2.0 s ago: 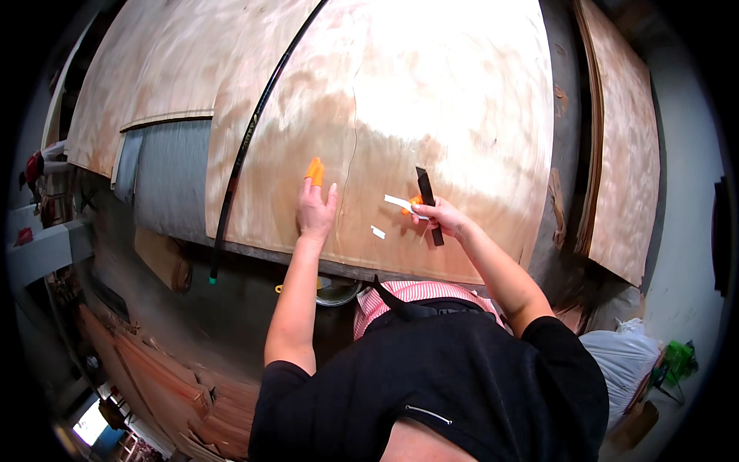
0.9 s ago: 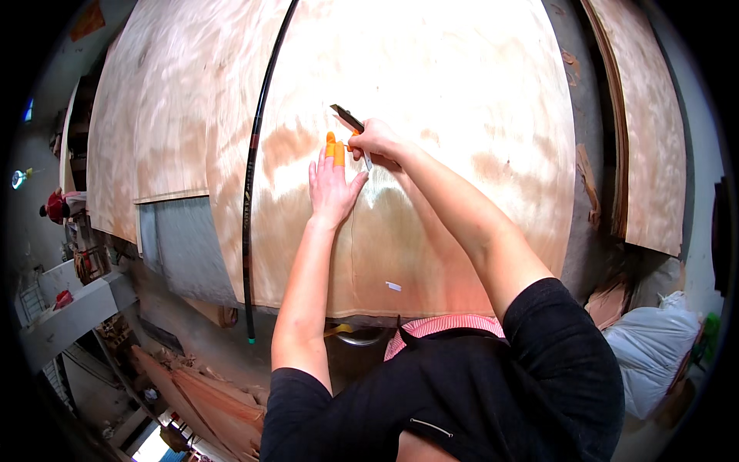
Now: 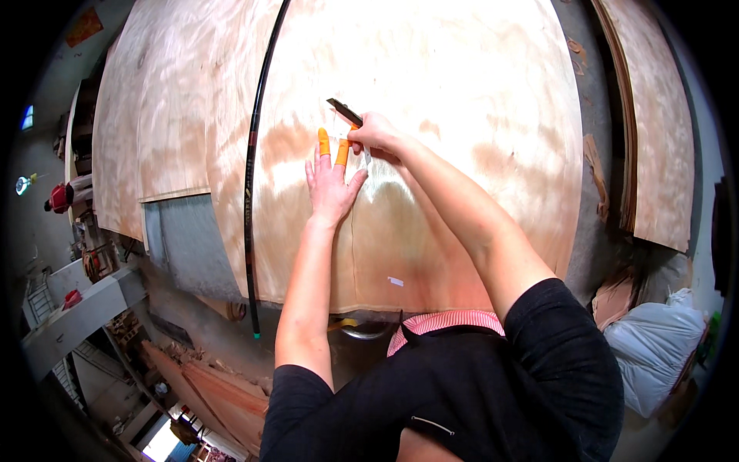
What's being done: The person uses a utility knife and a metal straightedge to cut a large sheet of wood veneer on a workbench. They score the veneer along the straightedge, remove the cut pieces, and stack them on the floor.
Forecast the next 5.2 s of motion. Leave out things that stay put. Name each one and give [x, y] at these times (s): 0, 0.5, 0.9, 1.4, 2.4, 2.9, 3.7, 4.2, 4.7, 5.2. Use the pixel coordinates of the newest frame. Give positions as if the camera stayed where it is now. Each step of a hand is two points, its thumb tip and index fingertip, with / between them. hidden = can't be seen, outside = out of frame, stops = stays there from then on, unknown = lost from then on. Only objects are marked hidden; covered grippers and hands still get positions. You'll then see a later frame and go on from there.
black utility knife: [349, 114] [349, 114] [341, 118] [348, 114] [371, 208] [378, 210] [373, 254] [372, 246] [380, 267] [365, 270]
short white tape strip: [361, 152] [366, 153] [349, 145] [362, 148] [355, 231] [369, 232] [356, 284] [369, 272] [356, 294] [355, 296]
left hand: [365, 172]/[343, 147] [365, 169]/[343, 148] [368, 167]/[345, 147] [362, 156]/[342, 135] [374, 249]/[347, 233] [388, 240]/[364, 223] [369, 284]/[346, 272] [379, 278]/[370, 266] [357, 308]/[337, 297] [379, 306]/[354, 296]
right hand: [352, 137]/[354, 142] [347, 136]/[349, 139] [350, 138]/[354, 140] [360, 139]/[366, 139] [373, 227]/[378, 228] [384, 221]/[390, 217] [374, 268]/[379, 270] [384, 253]/[390, 249] [377, 279]/[372, 270] [369, 281]/[371, 265]

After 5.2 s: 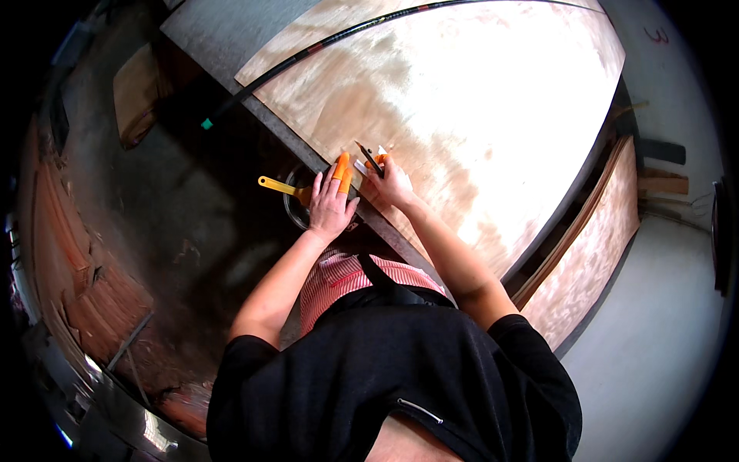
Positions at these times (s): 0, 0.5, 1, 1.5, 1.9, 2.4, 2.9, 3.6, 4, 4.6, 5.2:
black utility knife: [372, 162] [433, 226] [437, 374] [393, 420] [386, 412] [353, 437] [339, 433] [438, 456] [482, 435] [486, 378] [476, 307]
ragged veneer scrap sheet with cutouts: hidden hidden [407, 424] [407, 424] [407, 424] [407, 424] [395, 423] [433, 454] [459, 407] [540, 298] [504, 183]
left hand: [358, 200]/[350, 171] [373, 213]/[373, 179] [382, 266]/[391, 253] [410, 255]/[426, 228] [388, 225]/[401, 198] [408, 270]/[418, 263] [416, 275]/[421, 268] [429, 418]/[450, 413] [464, 411]/[468, 405] [549, 301]/[548, 295] [474, 217]/[470, 221]
right hand: [368, 172]/[377, 163] [423, 230]/[421, 226] [429, 378]/[435, 371] [390, 415]/[398, 423] [384, 409]/[384, 418] [354, 433]/[352, 433] [335, 427]/[333, 432] [444, 453]/[442, 452] [488, 432]/[489, 426] [488, 372]/[486, 365] [471, 304]/[470, 301]

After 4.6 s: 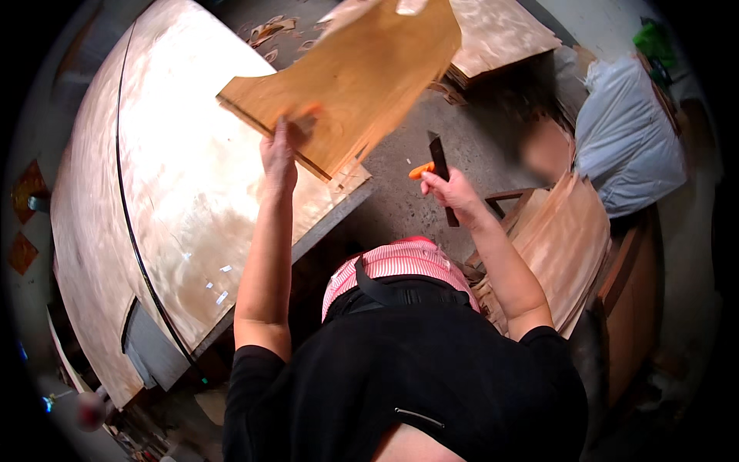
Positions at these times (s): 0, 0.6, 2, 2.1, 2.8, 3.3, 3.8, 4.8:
black utility knife: [442, 174] [386, 158] [402, 171] [399, 166] [361, 172] [333, 191] [325, 200] [364, 171]
large pale veneer sheet: [202, 162] [202, 162] [204, 213] [209, 207] [219, 187] stops
ragged veneer scrap sheet with cutouts: [346, 87] [243, 151] [265, 181] [265, 181] [265, 181] [263, 179] [253, 164] [285, 169]
left hand: [282, 119]/[291, 112] [254, 198]/[267, 194] [205, 329]/[209, 332] [204, 333]/[209, 337] [220, 269]/[212, 266] [260, 229]/[253, 233] [225, 191]/[235, 188] [292, 216]/[285, 223]
right hand: [427, 175]/[419, 176] [380, 168]/[379, 166] [387, 162]/[387, 162] [384, 169]/[387, 167] [357, 181]/[355, 184] [321, 204]/[324, 202] [311, 199]/[313, 206] [360, 187]/[368, 182]

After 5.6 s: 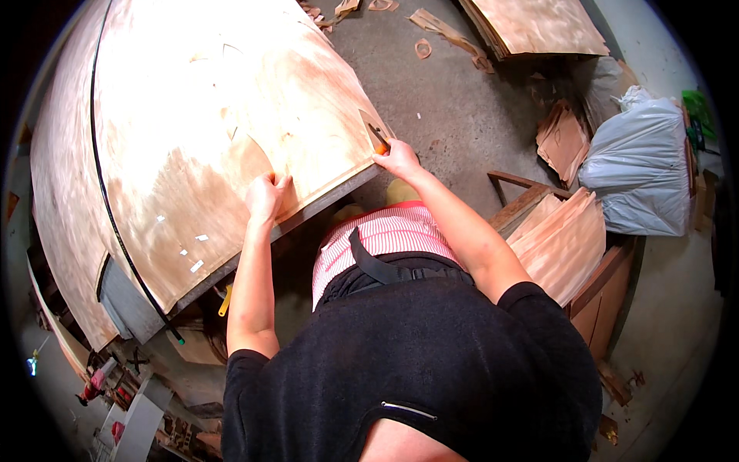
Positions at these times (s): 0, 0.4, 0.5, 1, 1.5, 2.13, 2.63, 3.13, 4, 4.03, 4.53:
black utility knife: [380, 139] [382, 140] [380, 140] [374, 154] [337, 136] [376, 214] [347, 120] [401, 198] [371, 85] [368, 83] hidden
ragged veneer scrap sheet with cutouts: [286, 115] [291, 110] [289, 109] [283, 113] [283, 113] [283, 113] [283, 113] [283, 113] [285, 105] [285, 105] [284, 99]
left hand: [290, 179]/[277, 182] [299, 128]/[290, 109] [316, 122]/[311, 101] [318, 123]/[318, 103] [321, 118]/[325, 99] [332, 128]/[323, 100] [332, 132]/[323, 100] [330, 132]/[321, 102] [347, 157]/[339, 139] [348, 158]/[339, 141] [353, 156]/[342, 138]
right hand: [375, 157]/[382, 151] [377, 158]/[384, 153] [377, 159]/[385, 154] [377, 162]/[375, 158] [333, 144]/[344, 122] [385, 234]/[383, 235] [359, 126]/[360, 127] [411, 223]/[412, 221] [358, 96]/[367, 89] [355, 94]/[363, 87] [309, 91]/[313, 89]

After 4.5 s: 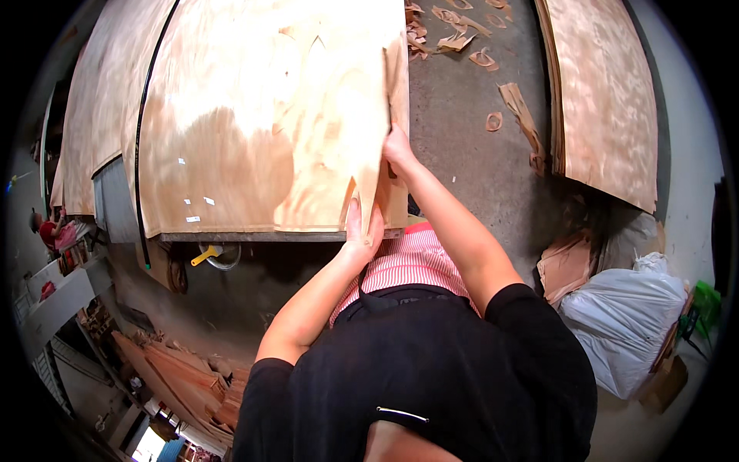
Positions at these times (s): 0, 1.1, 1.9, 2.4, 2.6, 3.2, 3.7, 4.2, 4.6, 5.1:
black utility knife: hidden [479, 418] [533, 355] [568, 220] [563, 107] hidden hidden hidden hidden hidden
ragged veneer scrap sheet with cutouts: [341, 127] [489, 380] [512, 375] hidden hidden hidden hidden hidden hidden hidden
small pointed veneer patch: [360, 214] [368, 179] [360, 181] [370, 174] [375, 176] [383, 183] [373, 188] stops
left hand: [371, 207]/[371, 187] [362, 187]/[366, 173] [357, 189]/[360, 172] [371, 196]/[369, 183] [377, 194]/[376, 185] [383, 207]/[384, 199] [376, 213]/[374, 203] [377, 213]/[374, 204] [378, 214]/[374, 205] [380, 209]/[377, 197]
right hand: [367, 129]/[372, 126] [479, 413]/[481, 413] [529, 358]/[534, 358] [566, 220]/[563, 211] [548, 104]/[541, 89] unknown

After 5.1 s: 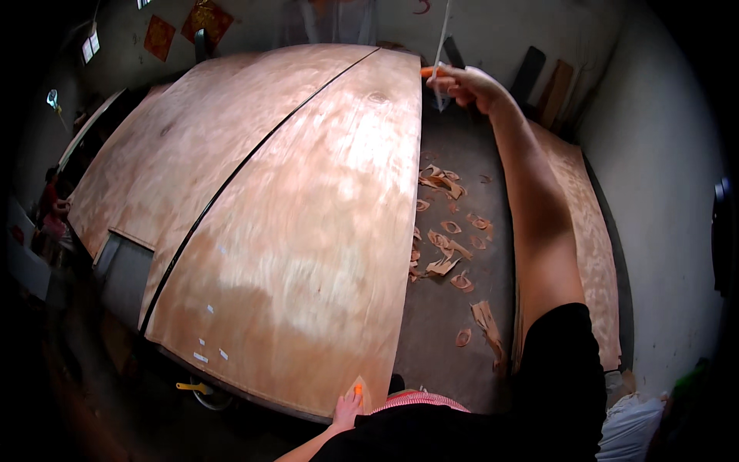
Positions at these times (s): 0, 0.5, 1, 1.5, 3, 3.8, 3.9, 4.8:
black utility knife: [457, 62] [445, 58] [433, 54] [459, 53] [437, 382] [362, 361] [359, 360] [373, 362]
long white tape strip: [438, 72] [446, 98] [391, 76] [422, 87] [428, 395] [380, 382] [379, 381] [375, 375]
left hand: [359, 408]/[358, 399] [357, 408]/[356, 399] [357, 409]/[356, 402] [357, 409]/[354, 401] [361, 406]/[357, 400] [363, 405]/[358, 400] [363, 404]/[358, 399] [365, 396]/[360, 382]
right hand: [440, 67]/[428, 74] [443, 105]/[442, 112] [410, 39]/[399, 42] [440, 31]/[428, 33] [431, 395]/[425, 394] [360, 376]/[365, 380] [357, 374]/[365, 377] [379, 376]/[383, 378]

